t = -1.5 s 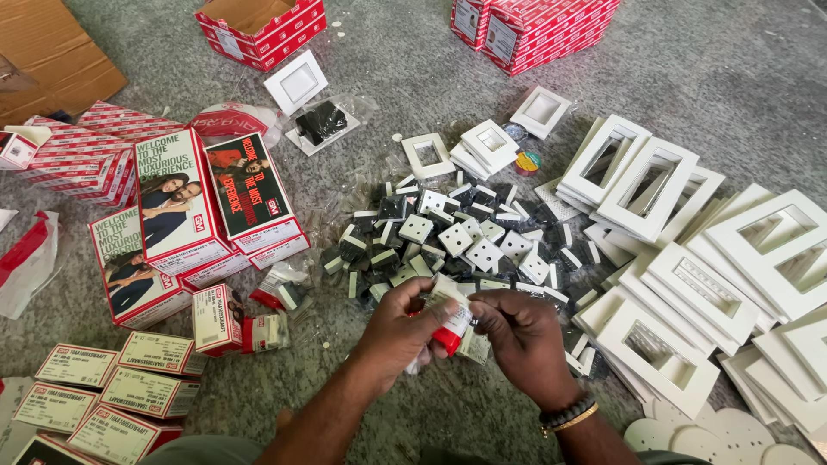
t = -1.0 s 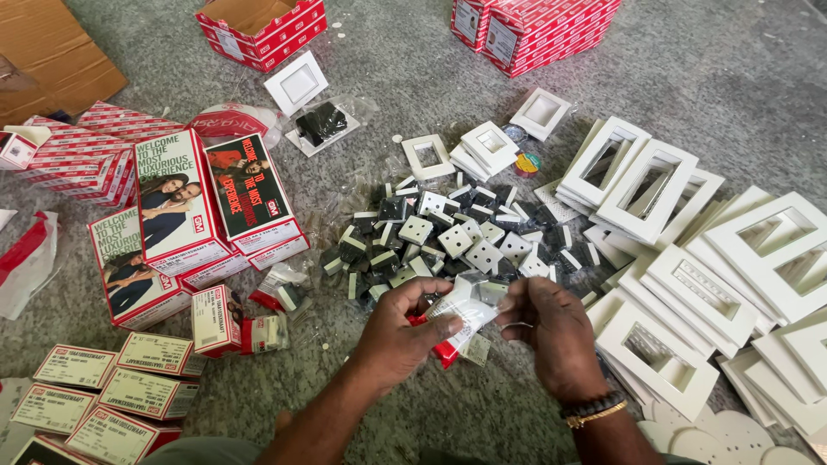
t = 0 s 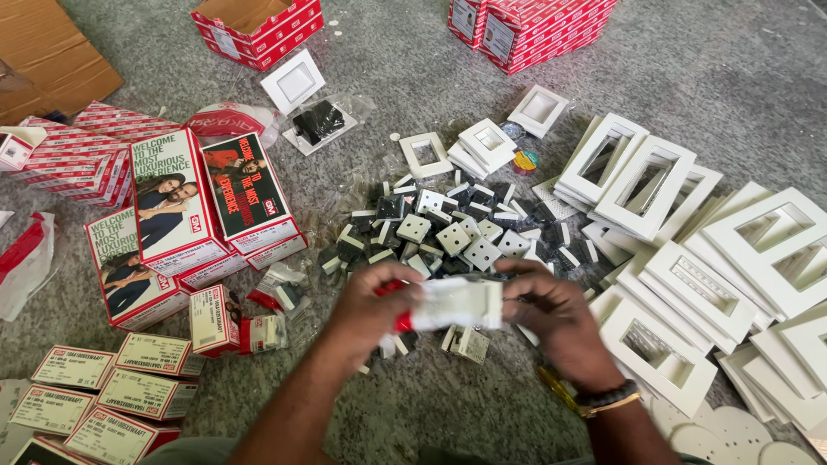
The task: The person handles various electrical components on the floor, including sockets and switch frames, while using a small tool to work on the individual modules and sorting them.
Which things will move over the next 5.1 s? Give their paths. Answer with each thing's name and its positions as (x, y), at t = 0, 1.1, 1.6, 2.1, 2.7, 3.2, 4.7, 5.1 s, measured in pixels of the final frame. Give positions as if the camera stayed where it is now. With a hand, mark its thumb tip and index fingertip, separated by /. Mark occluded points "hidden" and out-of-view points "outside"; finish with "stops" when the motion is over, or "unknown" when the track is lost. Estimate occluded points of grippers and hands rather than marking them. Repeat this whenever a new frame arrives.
red and white plastic packet: (443, 306) (192, 257) (226, 258) (250, 253) hidden hidden hidden hidden
yellow screwdriver: (558, 387) (558, 387) (558, 387) (558, 387) (558, 387) (558, 387) (528, 347) (449, 365)
white module with dark slot: (474, 345) (479, 345) (335, 326) (326, 328) (330, 328) stops
white square module: hidden (463, 341) (319, 322) (305, 326) stops
black and white socket module: hidden hidden hidden hidden hidden hidden (446, 360) (419, 342)
left hand: (419, 292)/(419, 286) (228, 254)/(230, 239) (246, 260)/(250, 249) (271, 258)/(274, 247) (346, 376)/(364, 358) (152, 393)/(136, 375) (449, 321)/(455, 324) (409, 306)/(418, 306)
right hand: (506, 306)/(501, 307) (468, 364)/(476, 335) (316, 344)/(322, 319) (318, 352)/(325, 292) (507, 375)/(503, 348) (565, 391)/(577, 376) (530, 348)/(530, 347) (465, 386)/(458, 373)

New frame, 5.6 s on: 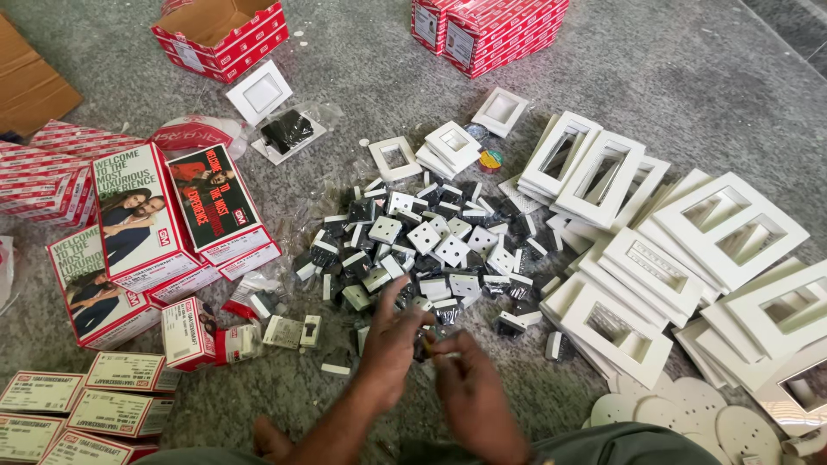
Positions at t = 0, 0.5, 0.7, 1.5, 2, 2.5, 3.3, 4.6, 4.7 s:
yellow screwdriver: (430, 345) (439, 350) (445, 348) (472, 332) (470, 330) (482, 334) (484, 315) (470, 308) (447, 317)
black and white socket module: (421, 344) (413, 357) (426, 357) (433, 363) (440, 350) (447, 361) (422, 313) (394, 406) (394, 406)
left hand: (410, 307)/(398, 285) (425, 309)/(426, 278) (417, 299)/(413, 285) (434, 314)/(421, 273) (483, 414)/(461, 290) (474, 437)/(464, 288) (430, 315)/(419, 305) (382, 304)/(382, 290) (357, 294)/(361, 281)
right hand: (437, 361)/(433, 360) (456, 361)/(441, 363) (456, 356)/(448, 352) (445, 356)/(438, 342) (453, 346)/(450, 358) (464, 351)/(459, 358) (466, 328)/(463, 341) (448, 318)/(447, 316) (433, 335)/(438, 321)

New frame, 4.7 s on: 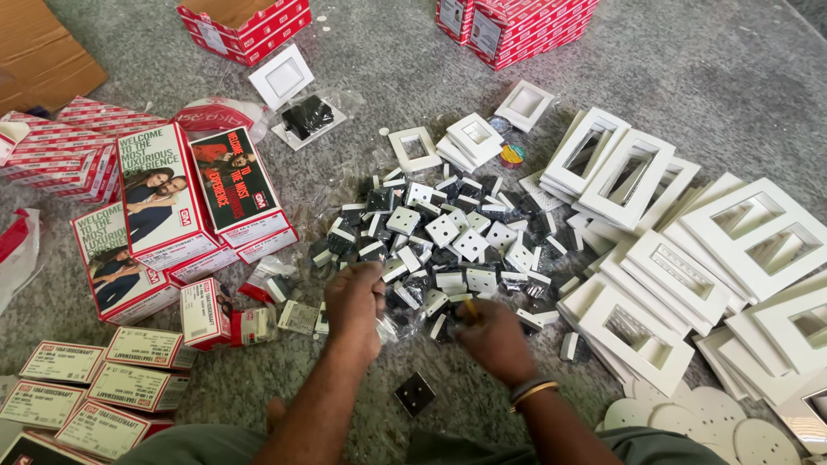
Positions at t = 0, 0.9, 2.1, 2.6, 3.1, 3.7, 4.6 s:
yellow screwdriver: (470, 310) (490, 294) (459, 310) (456, 311) (462, 305) (495, 301) (529, 305)
black and white socket module: hidden (468, 287) (427, 277) (428, 286) (437, 293) (453, 296) (462, 301)
clear plastic wrappers: (385, 331) (424, 336) hidden hidden hidden (454, 349) (450, 352)
left hand: (382, 281)/(386, 269) (403, 286)/(414, 293) (430, 279)/(425, 259) (434, 284)/(434, 276) (450, 301)/(439, 286) (457, 298)/(457, 281) (465, 302)/(470, 278)
right hand: (455, 327)/(461, 313) (450, 300)/(471, 276) (466, 319)/(456, 314) (468, 320)/(461, 336) (473, 311)/(465, 322) (470, 311)/(471, 297) (508, 299)/(502, 293)

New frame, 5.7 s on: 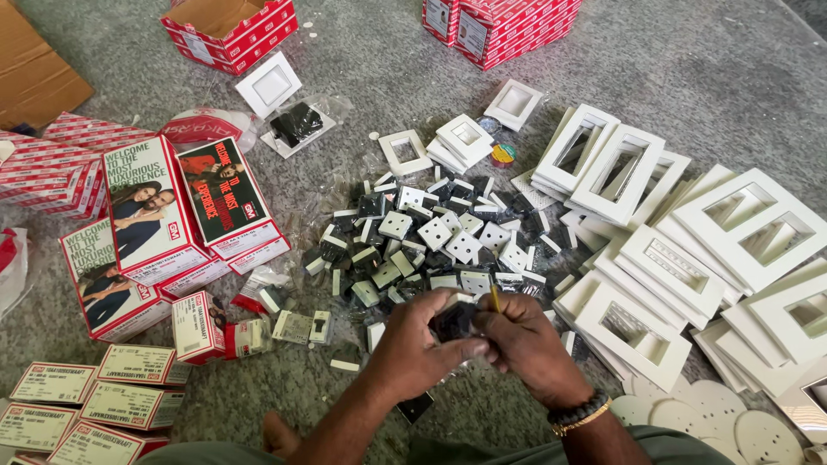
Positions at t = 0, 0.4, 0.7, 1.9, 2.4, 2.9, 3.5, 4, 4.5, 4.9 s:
yellow screwdriver: (496, 301) (494, 300) (475, 320) (475, 330) (468, 327) (472, 325) (494, 322) (465, 330) (428, 339) (444, 332)
black and white socket module: (455, 323) (450, 305) (409, 269) hidden hidden hidden hidden hidden hidden hidden
clear plastic wrappers: (452, 369) (447, 360) (420, 335) (440, 368) (439, 387) (442, 385) (444, 345) hidden hidden hidden
left hand: (484, 346)/(475, 316) (441, 295)/(458, 301) (396, 269)/(415, 270) (450, 402)/(433, 352) (460, 364)/(456, 345) (467, 359)/(434, 353) (442, 323)/(442, 329) (450, 322)/(450, 334) (407, 308)/(424, 327) (376, 281)/(377, 312)
right hand: (480, 314)/(473, 333) (486, 313)/(488, 335) (471, 339)/(472, 353) (474, 360)/(462, 348) (468, 366)/(449, 342) (477, 362)/(458, 345) (477, 331)/(466, 323) (450, 343)/(449, 337) (429, 369)/(440, 287) (437, 369)/(430, 316)

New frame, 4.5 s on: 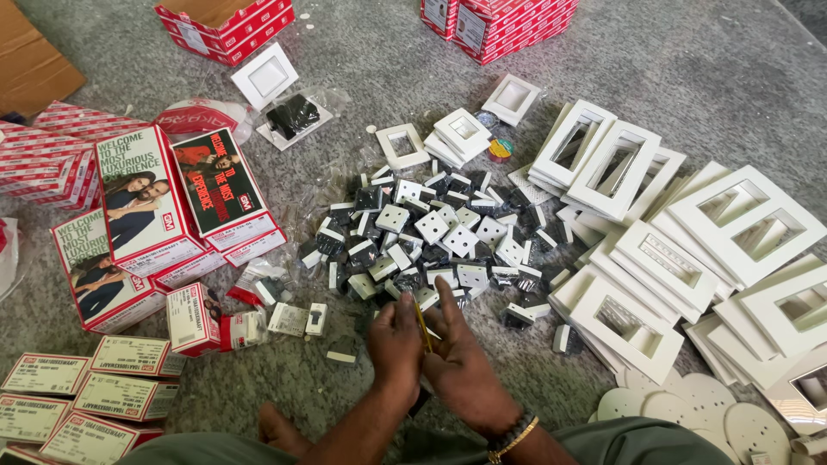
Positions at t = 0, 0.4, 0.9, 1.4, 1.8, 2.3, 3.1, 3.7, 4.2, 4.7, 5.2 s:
yellow screwdriver: (424, 329) (440, 323) (459, 317) (503, 296) (478, 307) (447, 323) (461, 305) (470, 292) (510, 293) (491, 300) (507, 286)
black and white socket module: (519, 316) (519, 316) (519, 316) (458, 313) (426, 304) (418, 306) (419, 294) (446, 306) (451, 307) (457, 311) (473, 324)
left hand: (403, 299)/(420, 319) (373, 272)/(373, 303) (428, 314)/(444, 330) (429, 295)/(437, 307) (405, 278)/(430, 286) (399, 278)/(442, 294) (431, 293)/(435, 288) (435, 281)/(438, 253) (456, 300)/(438, 251) (451, 290)/(464, 300) (466, 305)/(475, 318)
right hand: (425, 360)/(437, 278) (433, 359)/(427, 307) (444, 338)/(448, 334) (484, 307)/(479, 312) (478, 321)/(468, 294) (450, 337)/(437, 324) (455, 332)/(447, 331) (481, 305)/(466, 302) (483, 305)/(482, 315) (479, 322)/(490, 338) (489, 298)/(488, 312)

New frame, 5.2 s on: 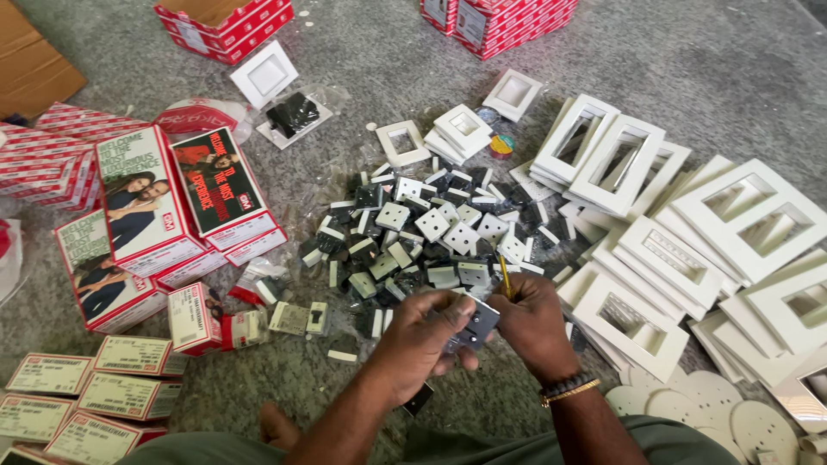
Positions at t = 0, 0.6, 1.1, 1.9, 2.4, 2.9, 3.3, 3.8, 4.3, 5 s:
yellow screwdriver: (507, 283) (497, 279) (538, 274) (440, 315) (460, 313) (478, 311) (493, 310) (490, 290) (466, 307) (466, 304)
black and white socket module: (473, 322) (461, 308) (439, 299) (495, 316) (495, 316) (495, 316) hidden hidden hidden hidden
plastic-wrapped black and white module: (574, 336) (574, 336) (574, 336) (574, 336) (533, 324) (492, 312) (456, 302) (459, 307) (429, 280) (445, 302)
clear plastic wrappers: hidden (426, 336) (422, 335) (418, 333) (424, 337) (430, 341) (436, 345) (450, 363) (408, 317) (420, 337)
left hand: (464, 303)/(474, 317) (429, 288)/(438, 303) (432, 285)/(435, 297) (394, 296)/(404, 299) (359, 262)/(383, 287) (415, 284)/(400, 319) (443, 294)/(462, 286) (467, 301)/(470, 288) (415, 275)/(426, 255) (428, 288)/(444, 298)
right hand: (489, 296)/(488, 310) (475, 292)/(478, 311) (520, 275)/(511, 288) (417, 333)/(409, 334) (534, 315)/(536, 300) (537, 338)/(555, 324) (477, 297)/(474, 301) (477, 308)/(476, 298) (473, 322)/(464, 308) (470, 319)/(461, 318)

